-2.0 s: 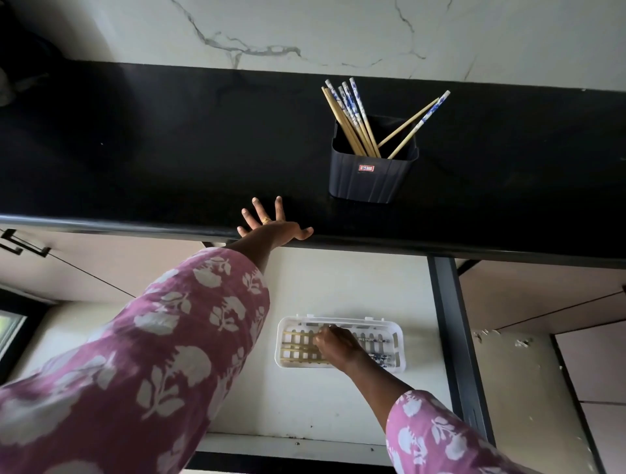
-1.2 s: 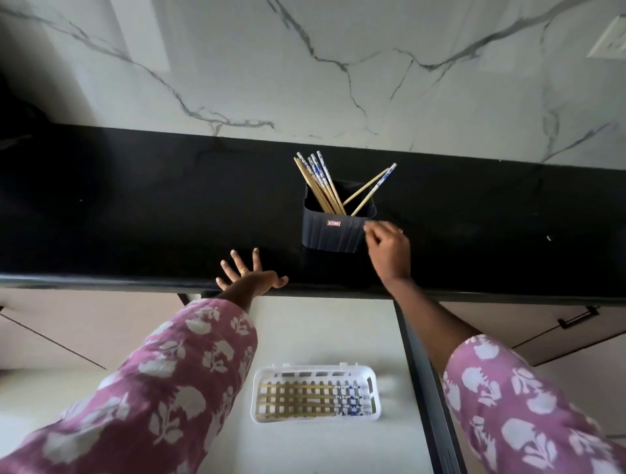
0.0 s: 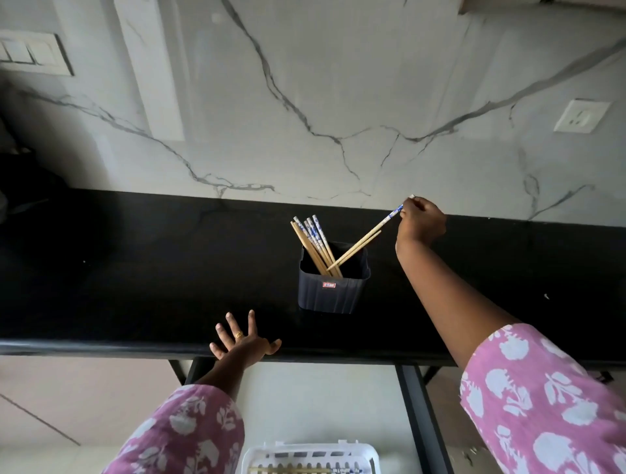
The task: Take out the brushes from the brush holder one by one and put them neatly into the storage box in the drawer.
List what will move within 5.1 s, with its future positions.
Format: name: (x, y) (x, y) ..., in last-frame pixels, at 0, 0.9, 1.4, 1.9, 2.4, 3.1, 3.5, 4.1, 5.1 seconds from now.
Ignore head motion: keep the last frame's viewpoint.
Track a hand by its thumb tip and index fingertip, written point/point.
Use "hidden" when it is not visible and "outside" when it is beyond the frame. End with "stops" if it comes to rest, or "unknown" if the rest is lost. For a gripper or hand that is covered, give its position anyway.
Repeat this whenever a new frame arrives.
wooden chopstick with blue-white end: (368, 236) (358, 293) (339, 335) (307, 436) (307, 468) (305, 470) (301, 471) hidden hidden
wooden chopstick with blue-white end: (328, 250) (328, 250) (328, 250) (328, 250) (328, 250) (328, 250) (328, 250) (328, 250) (340, 232)
left hand: (280, 340)/(248, 312) (328, 254)/(341, 265) (331, 283)/(335, 297) (260, 313)/(249, 306) (276, 343)/(243, 311) (277, 341)/(244, 311) (275, 337)/(244, 317) (274, 326)/(248, 322) (274, 340)/(243, 308)
right hand: (406, 204)/(405, 198) (378, 314)/(380, 323) (332, 318)/(332, 304) (305, 440)/(305, 438) outside (309, 468)/(308, 467) (340, 450)/(318, 430) (353, 269)/(349, 258) (337, 221)/(340, 223)

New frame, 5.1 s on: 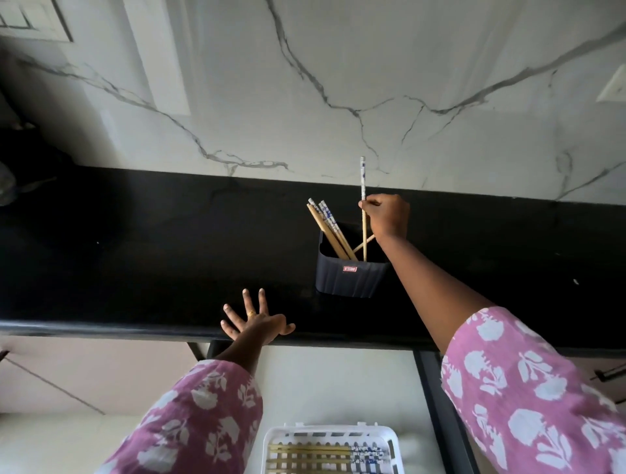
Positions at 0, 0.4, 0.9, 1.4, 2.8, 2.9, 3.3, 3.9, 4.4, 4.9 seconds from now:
wooden chopstick with blue-white end: (364, 213) (396, 236) (368, 304) (344, 332) (328, 449) (328, 450) (324, 449) hidden hidden hidden
left hand: (292, 323)/(260, 291) (310, 303)/(296, 290) (349, 274)/(348, 287) (334, 297)/(333, 315) (291, 315)/(255, 296) (292, 315)/(254, 296) (292, 315)/(255, 298) (292, 312)/(256, 301) (293, 316)/(254, 298) (291, 316)/(255, 296)
right hand: (361, 202)/(363, 203) (413, 225)/(416, 231) (373, 307)/(370, 316) (341, 334)/(341, 327) (320, 450)/(323, 454) (328, 453)/(326, 464) (340, 429)/(335, 431) (356, 263)/(355, 264) (342, 236)/(346, 235) (342, 242)/(344, 239)

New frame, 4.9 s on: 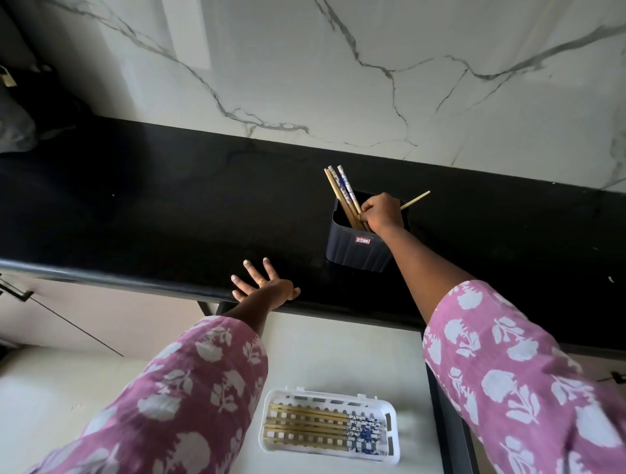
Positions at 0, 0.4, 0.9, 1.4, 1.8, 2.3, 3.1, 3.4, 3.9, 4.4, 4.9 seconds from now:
wooden chopstick with blue-white end: (356, 203) (401, 173) (434, 212) (401, 274) (390, 297) (367, 317) (324, 407) (323, 417) (322, 422) (320, 424) hidden
left hand: (300, 286)/(265, 263) (301, 285)/(266, 262) (333, 266)/(299, 250) (369, 254)/(373, 250) (376, 250)/(378, 251) (353, 259)/(353, 267) (306, 297)/(281, 266) (306, 297)/(282, 265) (305, 297)/(282, 264) (304, 293)/(283, 268) (304, 293)/(282, 270)
right hand: (360, 216)/(362, 213) (395, 179)/(400, 175) (429, 209)/(430, 209) (406, 267)/(404, 276) (392, 285)/(399, 293) (362, 311)/(361, 304) (325, 405)/(318, 403) (327, 414)/(323, 423) (311, 414)/(312, 412) (333, 386)/(327, 395) (366, 251)/(356, 245)

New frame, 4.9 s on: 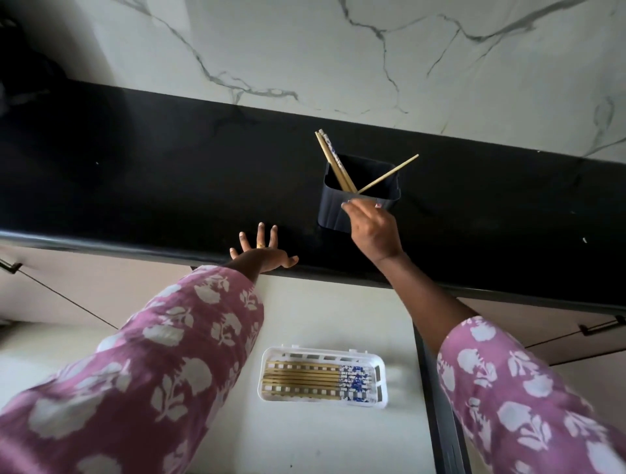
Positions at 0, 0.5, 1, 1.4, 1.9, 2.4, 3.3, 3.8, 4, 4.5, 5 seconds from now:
wooden chopstick with blue-white end: (341, 166) (339, 165) (359, 154) (412, 139) (390, 208) (370, 243) (337, 314) (323, 370) (317, 377) (314, 374) hidden
left hand: (298, 257)/(275, 236) (299, 259)/(275, 229) (297, 257)/(274, 230) (297, 259)/(272, 228) (338, 218)/(322, 195) (351, 206)/(362, 206) (300, 245)/(282, 229) (302, 261)/(284, 232) stops
right hand: (358, 213)/(347, 207) (338, 161)/(342, 163) (356, 138)/(357, 139) (434, 119)/(437, 120) (420, 212)/(420, 218) (379, 250)/(377, 261) (332, 317)/(331, 310) (329, 373)/(326, 380) (317, 374)/(322, 386) (320, 356)/(316, 360) (348, 245)/(344, 239)

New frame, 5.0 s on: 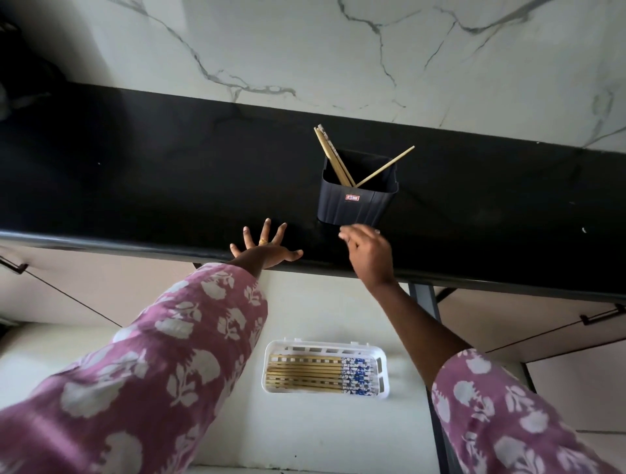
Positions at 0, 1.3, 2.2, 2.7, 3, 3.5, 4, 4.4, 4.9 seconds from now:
wooden chopstick with blue-white end: (335, 162) (352, 134) (319, 284) (318, 360) stops
wooden chopstick with blue-white end: (375, 174) (375, 174) (375, 174) (375, 174) (375, 174) (375, 174) (375, 174) (374, 166) (401, 143)
right hand: (347, 238)/(343, 233) (351, 138)/(351, 139) (319, 292)/(318, 288) (318, 355)/(314, 360) (320, 360)/(312, 356) (327, 313)/(328, 324) (403, 162)/(404, 169) (385, 150)/(390, 156) (425, 117)/(421, 125)

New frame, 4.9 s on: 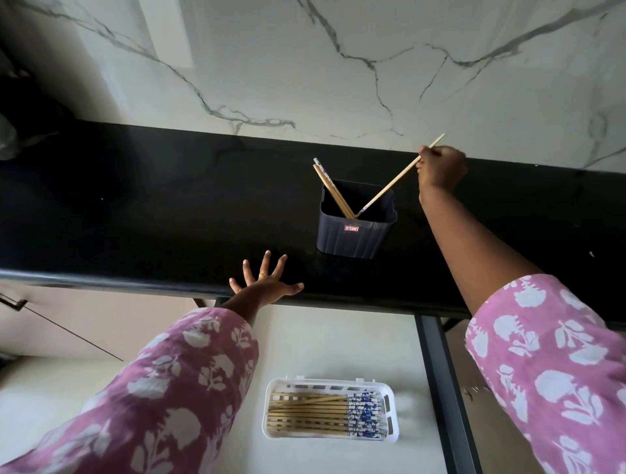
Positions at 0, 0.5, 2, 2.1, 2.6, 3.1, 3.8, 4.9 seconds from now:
wooden chopstick with blue-white end: (399, 177) (398, 199) (326, 410) (324, 406) hidden hidden hidden hidden
wooden chopstick with blue-white end: (335, 195) (335, 195) (335, 195) (335, 195) (335, 195) (334, 194) (341, 186) (323, 397)
right hand: (421, 149)/(418, 156) (429, 159)/(428, 161) (284, 416)/(280, 400) (283, 418)/(280, 402) (325, 280)/(322, 284) (340, 200)/(346, 194) (350, 188)/(351, 189) (321, 396)/(323, 402)

